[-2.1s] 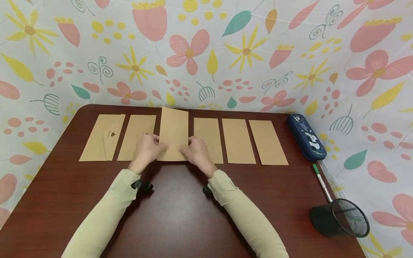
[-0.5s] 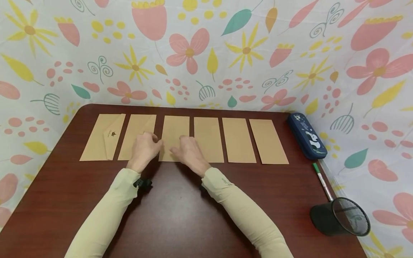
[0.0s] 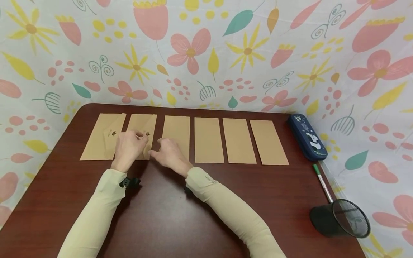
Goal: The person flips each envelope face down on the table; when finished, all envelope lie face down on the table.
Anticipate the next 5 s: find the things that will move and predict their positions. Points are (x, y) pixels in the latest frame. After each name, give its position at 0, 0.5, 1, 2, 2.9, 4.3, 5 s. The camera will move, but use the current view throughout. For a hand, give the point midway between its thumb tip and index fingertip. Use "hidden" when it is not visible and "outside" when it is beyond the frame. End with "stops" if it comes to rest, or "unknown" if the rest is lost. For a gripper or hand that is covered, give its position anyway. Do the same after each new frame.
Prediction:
brown paper envelope: (139, 135) (139, 135) (139, 135) (139, 133) (140, 131) (145, 129) (144, 130)
left hand: (151, 136) (147, 134) (143, 136) (138, 139) (139, 132) (145, 138) (155, 134)
right hand: (160, 146) (153, 155) (153, 153) (164, 154) (162, 149) (159, 144) (151, 145)

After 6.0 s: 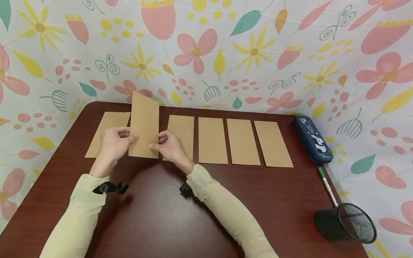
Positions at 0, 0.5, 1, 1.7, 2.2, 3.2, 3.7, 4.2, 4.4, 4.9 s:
brown paper envelope: (145, 125) (145, 128) (145, 132) stops
brown paper envelope: (108, 134) (108, 134) (108, 134) (108, 134) (108, 134) (108, 133) (107, 129) (105, 125) stops
left hand: (143, 133) (141, 135) (141, 141) (139, 143) (129, 131) (101, 137) (104, 134) (102, 129) (103, 129) (106, 133)
right hand: (160, 142) (163, 143) (167, 146) (165, 145) (148, 146) (123, 147) (128, 145) (126, 138) (125, 136) (122, 136)

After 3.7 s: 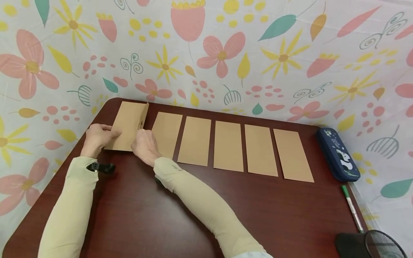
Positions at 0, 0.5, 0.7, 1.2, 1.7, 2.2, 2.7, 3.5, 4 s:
brown paper envelope: (127, 126) (125, 123) (126, 123) (128, 123) (129, 118) (121, 113) (123, 115) (124, 123) (128, 127)
left hand: (123, 131) (123, 126) (123, 127) (126, 131) (138, 122) (126, 123) (119, 121) (117, 126) (121, 131)
right hand: (145, 144) (143, 136) (143, 134) (141, 134) (135, 132) (125, 131) (138, 128) (141, 135) (142, 137)

